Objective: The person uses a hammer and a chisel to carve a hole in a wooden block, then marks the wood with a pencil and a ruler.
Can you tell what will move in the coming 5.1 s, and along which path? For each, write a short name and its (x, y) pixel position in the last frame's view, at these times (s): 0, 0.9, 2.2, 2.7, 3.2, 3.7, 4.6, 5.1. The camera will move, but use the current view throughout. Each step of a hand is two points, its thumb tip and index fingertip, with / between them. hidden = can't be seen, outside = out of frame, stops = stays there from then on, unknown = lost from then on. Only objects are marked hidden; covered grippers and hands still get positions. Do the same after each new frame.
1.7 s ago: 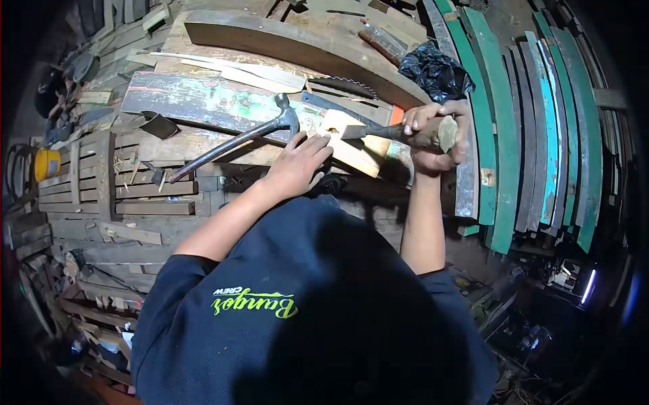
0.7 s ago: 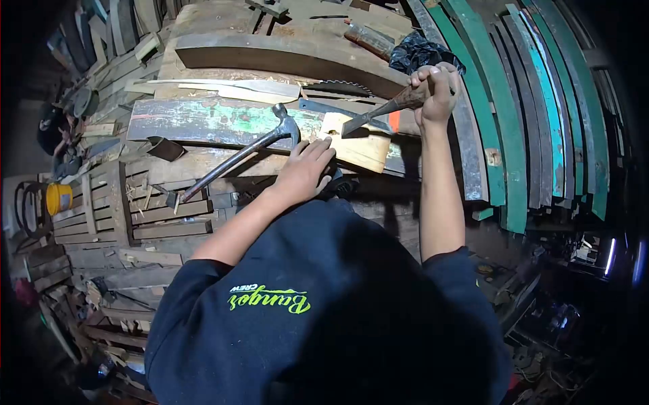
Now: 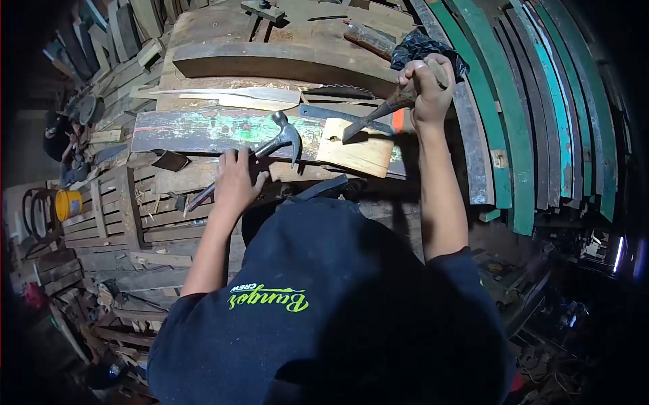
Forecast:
metal claw hammer: (256, 155) (270, 157) (304, 59) (345, 19) (332, 18) (317, 33) (332, 31) (323, 33)
wooden-handled chisel: (393, 104) (401, 120) (389, 80) (382, 71) (380, 75) stops
left hand: (261, 172)/(245, 148) (281, 162)/(276, 174) (310, 65)/(310, 87) (364, 7)/(359, 30) (351, 2)/(344, 27) outside/(345, 15) (360, 13)/(344, 41) (348, 5)/(341, 37)
right hand: (415, 63)/(423, 61) (404, 105)/(430, 86) (386, 40)/(387, 39) (371, 44)/(376, 45) (368, 44)/(369, 44) (361, 45)/(364, 48) (362, 46)/(362, 55) (364, 49)/(363, 58)

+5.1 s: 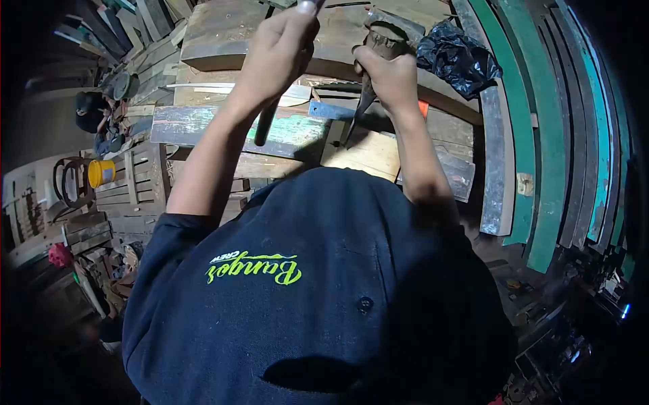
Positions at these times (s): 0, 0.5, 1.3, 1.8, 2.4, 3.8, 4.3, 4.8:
metal claw hammer: (294, 40) (317, 56) (296, 46) (293, 52) (281, 53) (301, 155) stops
wooden-handled chisel: (371, 83) (366, 83) (369, 84) (366, 87) (364, 91) (413, 156) (391, 147) (383, 150)
left hand: (308, 7)/(308, 47) (332, 42)/(320, 74) (310, 30)/(308, 65) (308, 33)/(305, 66) (298, 21)/(302, 61) (307, 150)/(305, 158) stops
right hand: (357, 49)/(357, 61) (350, 55)/(353, 63) (354, 57)/(351, 65) (351, 62)/(350, 67) (348, 63)/(350, 67) (461, 149)/(464, 139) (428, 132)/(432, 120) (416, 134)/(420, 122)

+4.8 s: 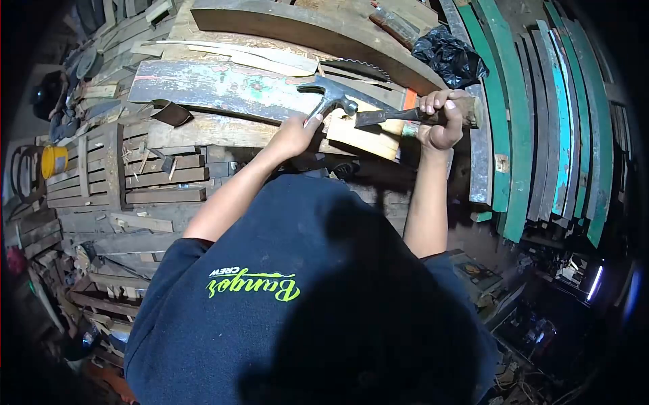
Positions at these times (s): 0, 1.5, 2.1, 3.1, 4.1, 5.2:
metal claw hammer: (306, 124) (306, 112) (303, 113) (304, 112) (379, 21) (424, 38)
wooden-handled chisel: (416, 114) (422, 106) (427, 99) (426, 98) (431, 88) (425, 78)
left hand: (319, 116)/(309, 126) (317, 106)/(305, 119) (313, 109)/(301, 127) (313, 108)/(302, 125) (395, 11)/(384, 32) (437, 37)/(416, 55)
right hand: (448, 104)/(451, 95) (447, 92)/(450, 84) (447, 81)/(449, 77) (446, 81)/(450, 77) (436, 64)/(439, 69) (419, 59)/(426, 58)

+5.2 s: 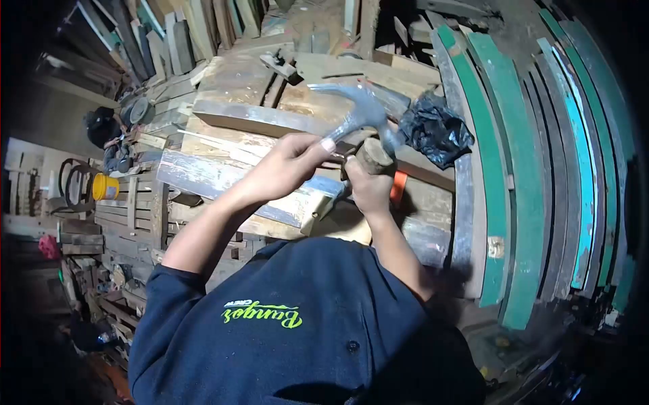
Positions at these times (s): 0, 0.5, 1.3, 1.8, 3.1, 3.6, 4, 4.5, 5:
metal claw hammer: (322, 147) (308, 146) (309, 151) (294, 135) (313, 170) (268, 215) (277, 220) stops
wooden-handled chisel: (353, 180) (349, 177) (343, 178) (343, 176) (341, 181) (370, 209) (377, 219) (360, 219) (357, 218)
left hand: (334, 141)/(318, 167) (316, 135)/(310, 162) (319, 143)/(322, 157) (304, 132)/(308, 149) (324, 166)/(318, 174) (274, 211)/(270, 221) (283, 217)/(280, 221) stops
right hand: (347, 159)/(353, 157) (339, 158)/(345, 159) (338, 149)/(345, 153) (335, 151)/(342, 156) (340, 151)/(337, 153) (399, 200)/(399, 190) (405, 207)/(411, 196) (376, 208)/(385, 195) (374, 207)/(382, 195)

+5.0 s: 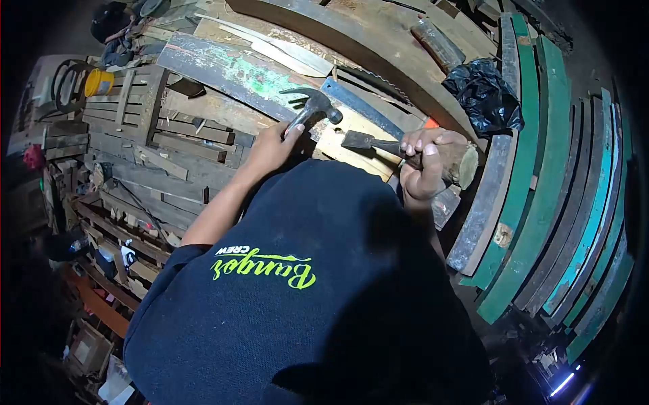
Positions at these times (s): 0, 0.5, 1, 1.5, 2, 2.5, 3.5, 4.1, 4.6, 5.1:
metal claw hammer: (289, 130) (289, 130) (288, 128) (314, 80) (387, 20) outside (342, 13) (294, 127) stops
wooden-handled chisel: (405, 151) (403, 143) (406, 140) (406, 128) (408, 105) (402, 100) (396, 107) (408, 147) (405, 140) (404, 139)
left hand: (300, 126)/(291, 132) (301, 125)/(293, 129) (300, 124)/(290, 128) (325, 74)/(312, 101) (424, 25)/(380, 37) outside/(375, 23) (371, 7)/(344, 39) (305, 123)/(295, 131) stops
right hand: (429, 146)/(440, 137) (424, 129)/(439, 122) (426, 126)/(440, 121) (419, 107)/(431, 101) (411, 71)/(421, 73) (405, 64)/(408, 64) (397, 77)/(405, 80) (423, 144)/(439, 136) (423, 131)/(436, 124) (424, 131)/(437, 123)

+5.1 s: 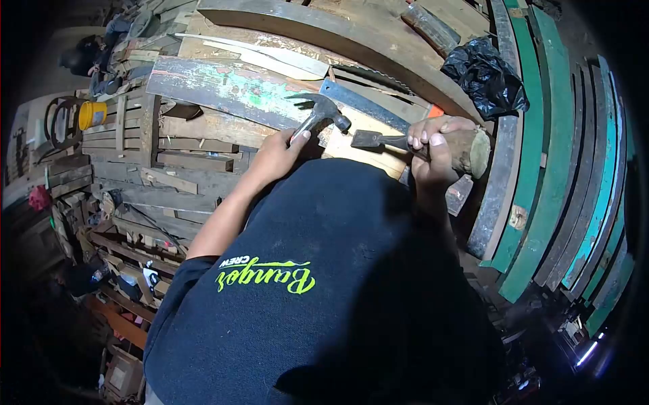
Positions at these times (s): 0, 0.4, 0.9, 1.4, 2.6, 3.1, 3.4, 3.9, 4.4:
metal claw hammer: (296, 136) (297, 135) (344, 11) (379, 37) (253, 110) (253, 116) (259, 114) stops
wooden-handled chisel: (414, 144) (414, 132) (406, 92) (403, 99) (479, 174) (424, 158) (390, 161) (256, 62) (248, 54)
left hand: (306, 133)/(297, 139) (306, 133)/(297, 139) outside/(398, 4) (414, 55)/(381, 53) (257, 112)/(243, 107) (259, 106)/(248, 91) (287, 143)/(280, 81) (211, 82)/(210, 57) (237, 57)/(243, 44)
right hand: (433, 133)/(446, 124) (434, 113)/(441, 107) (417, 58)/(417, 60) (415, 71)/(420, 73) (462, 168)/(483, 168) (400, 154)/(408, 142) (300, 156)/(311, 142) (257, 120)/(307, 63) (357, 156)/(369, 145)

